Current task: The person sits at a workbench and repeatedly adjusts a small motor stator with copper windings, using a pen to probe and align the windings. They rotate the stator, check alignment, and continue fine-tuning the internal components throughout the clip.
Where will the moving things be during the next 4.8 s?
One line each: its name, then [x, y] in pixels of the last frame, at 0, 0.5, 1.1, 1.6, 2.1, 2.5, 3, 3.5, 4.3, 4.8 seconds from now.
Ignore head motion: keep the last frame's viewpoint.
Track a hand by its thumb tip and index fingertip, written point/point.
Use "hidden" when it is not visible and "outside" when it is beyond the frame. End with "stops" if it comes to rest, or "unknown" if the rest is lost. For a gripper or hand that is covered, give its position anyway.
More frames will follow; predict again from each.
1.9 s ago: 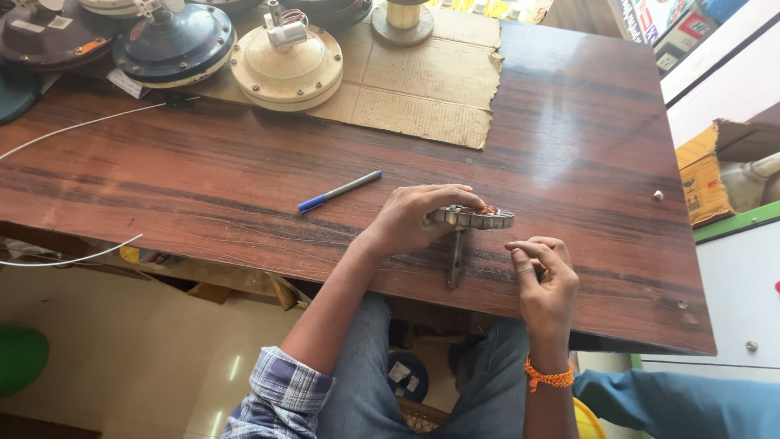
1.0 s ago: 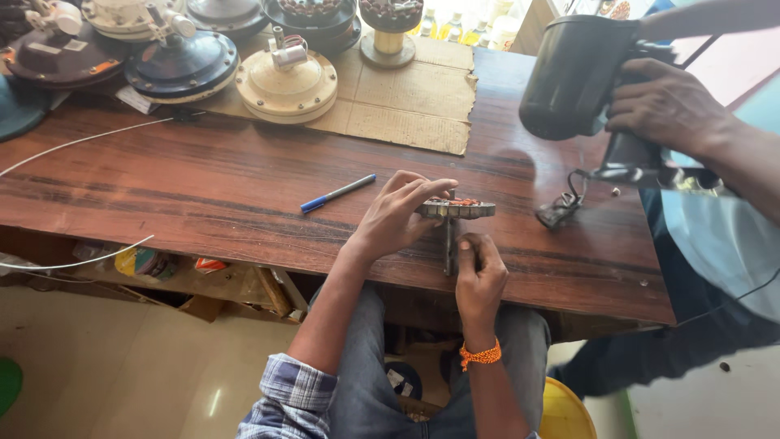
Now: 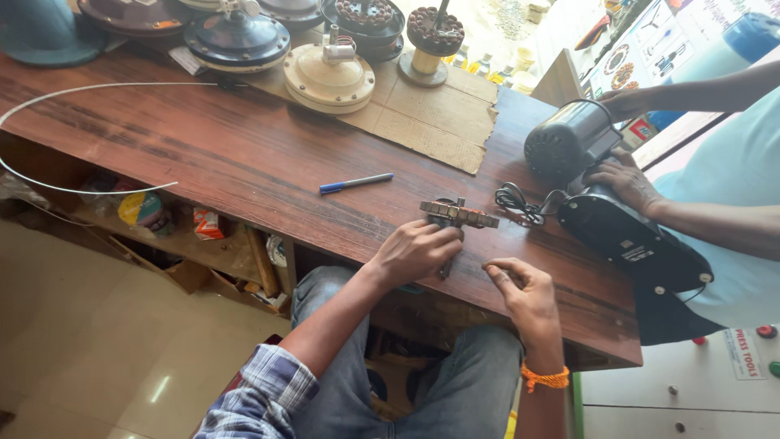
left hand: [448, 253]/[455, 245] [450, 232]/[448, 231] [455, 224]/[457, 204] [457, 224]/[467, 202] [450, 229]/[474, 217] [458, 247]/[452, 242] [453, 220]/[449, 226] [466, 225]/[478, 189] [450, 242]/[464, 232] [451, 232]/[450, 229]
right hand: [490, 268]/[485, 263] [463, 195]/[467, 193] [489, 194]/[489, 193] [495, 223]/[494, 222] [461, 249]/[457, 242] [489, 243]/[489, 238] [472, 196]/[473, 194] [513, 205]/[512, 203] [465, 257]/[460, 248] [469, 203]/[472, 200]

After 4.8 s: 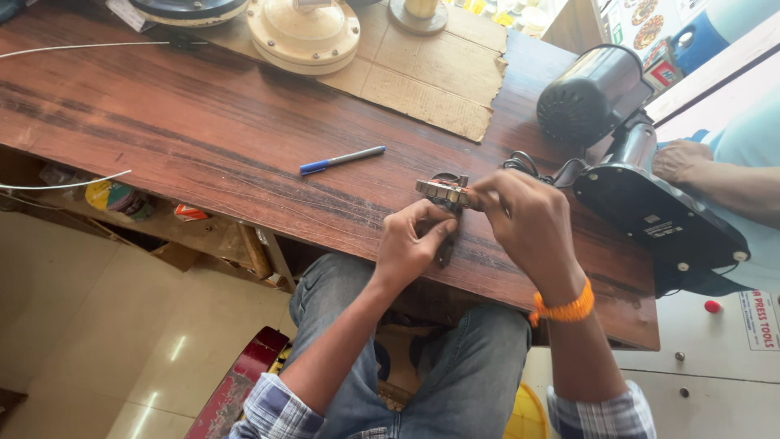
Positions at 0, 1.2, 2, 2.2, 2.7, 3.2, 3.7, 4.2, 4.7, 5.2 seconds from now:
motor stator with copper windings on a shaft: [452, 195] [469, 201] [453, 196] [452, 196] [474, 202] [467, 201] [467, 202] [463, 199] [454, 199] [477, 205]
left hand: [452, 223]/[451, 219] [463, 209]/[476, 185] [455, 230]/[452, 226] [455, 220]/[451, 221] [465, 219]/[469, 195] [462, 210]/[484, 184] [459, 212]/[484, 172] [464, 240]/[461, 240] [457, 214]/[452, 213] [473, 223]/[480, 184]
right hand: [474, 193]/[478, 190] [482, 234]/[478, 225] [488, 210]/[486, 206] [475, 179]/[471, 172] [506, 179]/[506, 173] [492, 213]/[493, 209] [468, 243]/[467, 237] [507, 266]/[505, 260] [474, 177]/[475, 171] [510, 172]/[513, 167]

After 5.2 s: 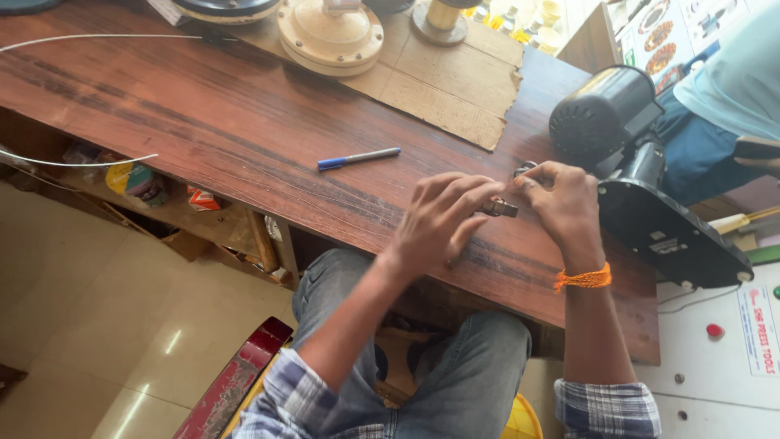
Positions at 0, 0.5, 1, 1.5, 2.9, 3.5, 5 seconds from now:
left hand: [485, 222]/[494, 184] [474, 214]/[494, 188] [472, 213]/[492, 190] [462, 245]/[467, 235] [476, 214]/[494, 177] [465, 212]/[494, 191] [488, 212]/[495, 188]
right hand: [521, 178]/[524, 174] [497, 222]/[502, 218] [476, 240]/[476, 231] [480, 271]/[476, 266] [525, 190]/[526, 189] [475, 232]/[476, 227] [470, 265]/[472, 254]

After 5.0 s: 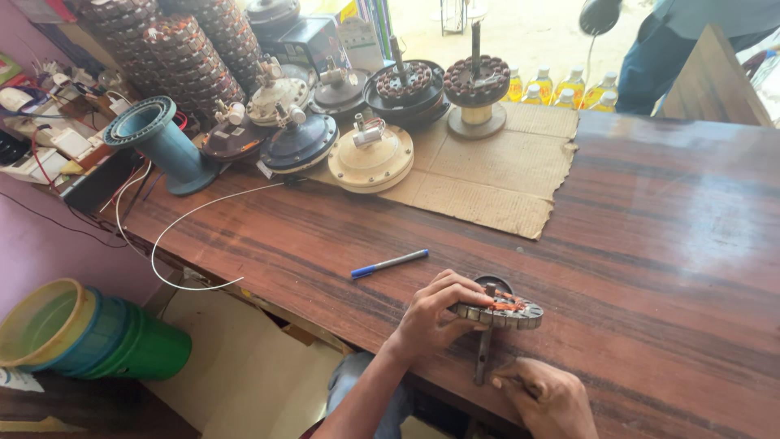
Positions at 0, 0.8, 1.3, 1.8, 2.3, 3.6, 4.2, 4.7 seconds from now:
motor stator with copper windings on a shaft: [495, 312] [490, 316] [475, 313] [455, 305] [465, 304] [471, 311] [462, 310] [470, 309]
left hand: [484, 327]/[486, 300] [470, 326]/[465, 298] [429, 311]/[432, 305] [408, 299]/[412, 292] [410, 300]/[416, 291] [448, 344]/[473, 328] [465, 344]/[465, 337] [467, 329]/[467, 330]
right hand: [499, 382]/[501, 368] [496, 385]/[496, 376] [509, 375]/[504, 368] [516, 346]/[515, 346] [520, 345]/[519, 345] [478, 349]/[484, 343] [484, 351]/[492, 348] [471, 279]/[484, 277]

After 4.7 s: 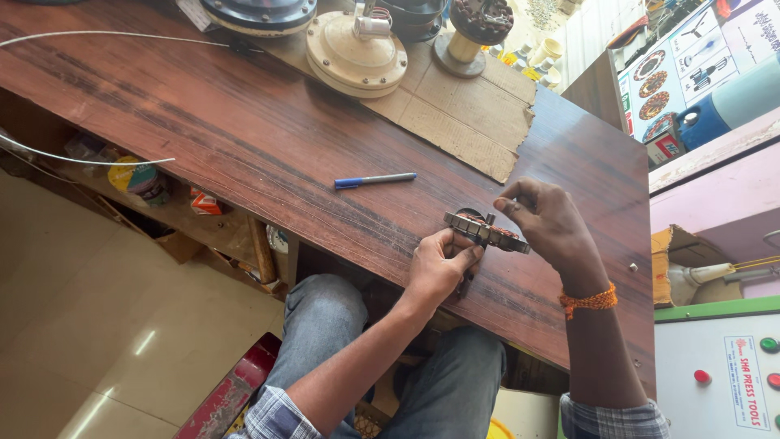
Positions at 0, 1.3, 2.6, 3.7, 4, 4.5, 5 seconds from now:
left hand: [480, 250]/[476, 251] [485, 244]/[499, 226] stops
right hand: [500, 205]/[504, 206] [561, 244]/[560, 249] [514, 282]/[517, 282] [518, 294]/[520, 293] [506, 292]/[512, 291] [498, 287]/[502, 285] [503, 285]/[508, 283]

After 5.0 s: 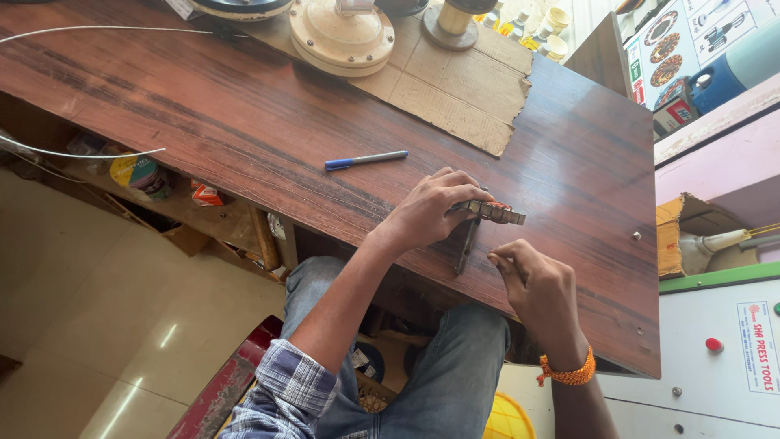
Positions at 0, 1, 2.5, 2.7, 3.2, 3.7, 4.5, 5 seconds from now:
blue and grey pen: [367, 160] [367, 160] [373, 160] [416, 196] [494, 348] [510, 316] [543, 251] [538, 244]
left hand: [473, 217]/[490, 197] [478, 216]/[501, 197] [364, 167]/[362, 146] [389, 190]/[399, 190] [464, 345]/[449, 339] [469, 334]/[461, 341] [487, 210]/[493, 184] [478, 209]/[487, 189]
right hand: [493, 255]/[497, 253] [519, 247]/[522, 250] [506, 294]/[511, 286] [500, 340]/[505, 322] [497, 336]/[469, 319] [593, 325]/[573, 310] [502, 220]/[515, 210] [495, 219]/[505, 209]

